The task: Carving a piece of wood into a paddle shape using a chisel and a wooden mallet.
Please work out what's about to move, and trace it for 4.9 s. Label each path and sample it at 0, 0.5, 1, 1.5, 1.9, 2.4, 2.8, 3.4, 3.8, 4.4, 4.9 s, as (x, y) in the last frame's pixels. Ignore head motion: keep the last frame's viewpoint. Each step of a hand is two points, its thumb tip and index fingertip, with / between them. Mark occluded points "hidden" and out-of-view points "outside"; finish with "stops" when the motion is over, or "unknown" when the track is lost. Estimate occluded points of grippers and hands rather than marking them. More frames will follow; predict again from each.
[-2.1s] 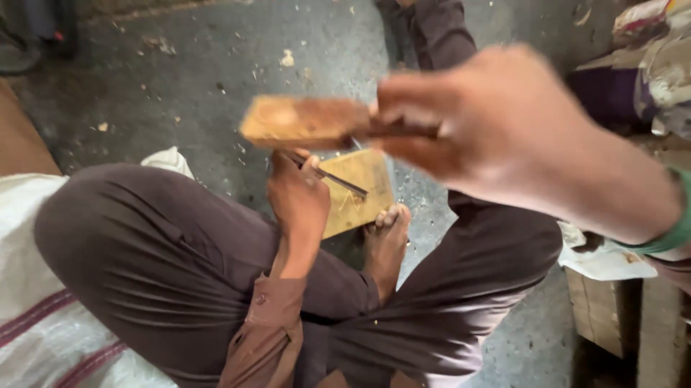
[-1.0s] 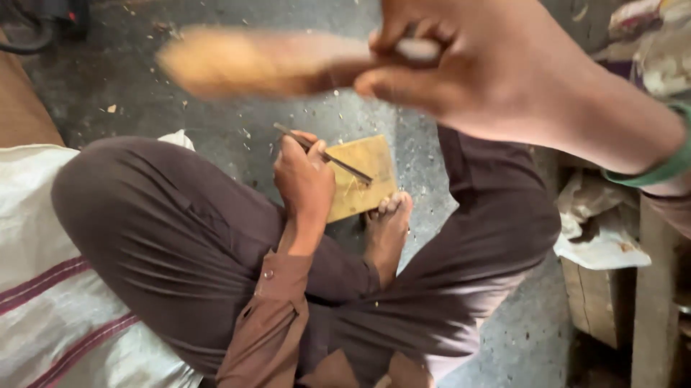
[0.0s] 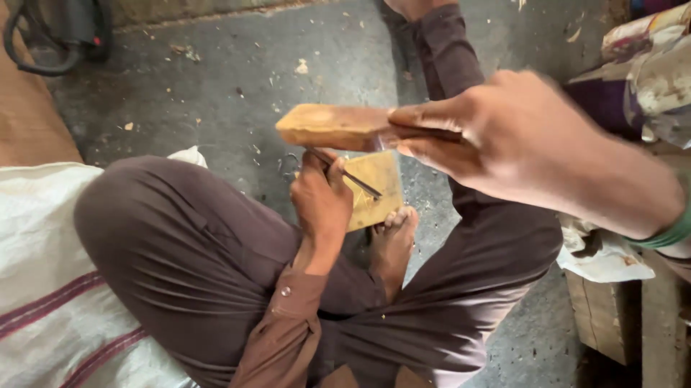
wooden mallet: (362, 127) (340, 72) (638, 115) (352, 129) (351, 127) (363, 102) (380, 126) (370, 93) (378, 75) (383, 65) (362, 38)
left hand: (339, 158)/(328, 156) (345, 164)/(336, 160) (346, 155)/(337, 150) (350, 160)/(342, 154) (347, 162)/(339, 156) (353, 165)/(345, 161) (350, 161)/(343, 160) (350, 161)/(339, 157) (349, 162)/(336, 153) (346, 158)/(332, 149) (350, 157)/(338, 146)
right hand: (403, 141)/(384, 103) (415, 118)/(404, 92) (544, 208)/(554, 154) (435, 143)/(444, 115) (437, 143)/(436, 113) (441, 142)/(441, 113) (451, 147)/(449, 115) (450, 134)/(457, 107) (461, 118)/(460, 87) (460, 104)/(450, 78) (445, 82)/(441, 53)

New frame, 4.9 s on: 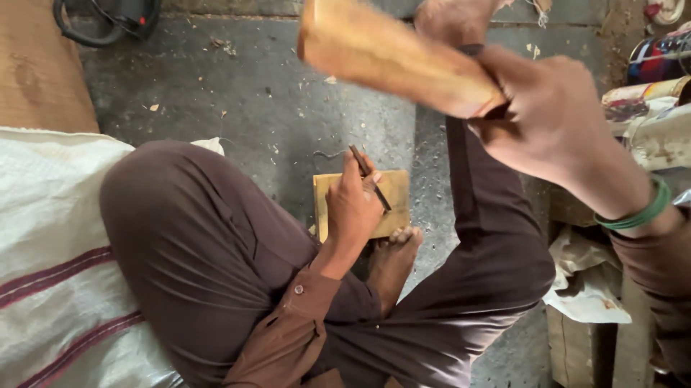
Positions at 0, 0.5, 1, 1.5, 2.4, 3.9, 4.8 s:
wooden mallet: (410, 65) (421, 59) (367, 87) (386, 118) (399, 82) (410, 94) (417, 116)
thin metal chisel: (370, 179) (373, 179) (362, 177) (374, 186) (377, 174) (383, 171) (391, 183)
left hand: (374, 171)/(365, 159) (376, 175)/(362, 156) (371, 177)/(358, 159) (374, 172)/(366, 164) (381, 167)/(372, 160) (386, 166)/(378, 157) (398, 168)/(391, 153)
right hand: (478, 112)/(479, 86) (469, 126)/(460, 101) (463, 106)/(458, 88) (466, 98)/(465, 94) (443, 90)/(429, 58) (462, 123)/(455, 96) (497, 137)/(484, 106)

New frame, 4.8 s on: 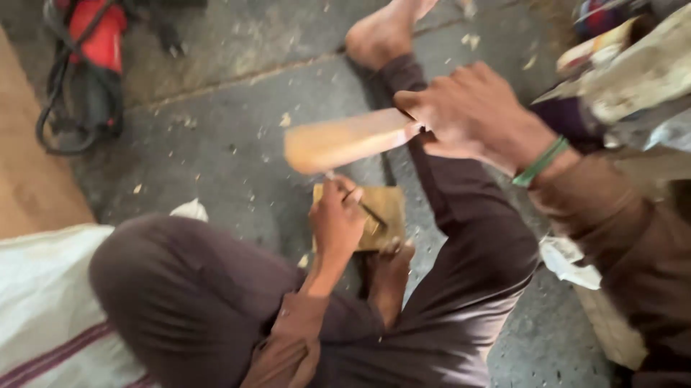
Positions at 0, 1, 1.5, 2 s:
wooden mallet: (358, 138) (543, 170) (582, 168) (584, 158)
thin metal chisel: (358, 202) (320, 184) (304, 177) (333, 161)
flat yellowish wood block: (362, 219) (353, 229) (328, 245) (343, 243)
left hand: (360, 187)/(350, 176) (380, 217)/(397, 178) (327, 213)/(326, 193) (372, 175)/(368, 179)
right hand: (434, 135)/(414, 112) (508, 223)/(520, 234) (521, 215)/(532, 226) (520, 210)/(532, 214)

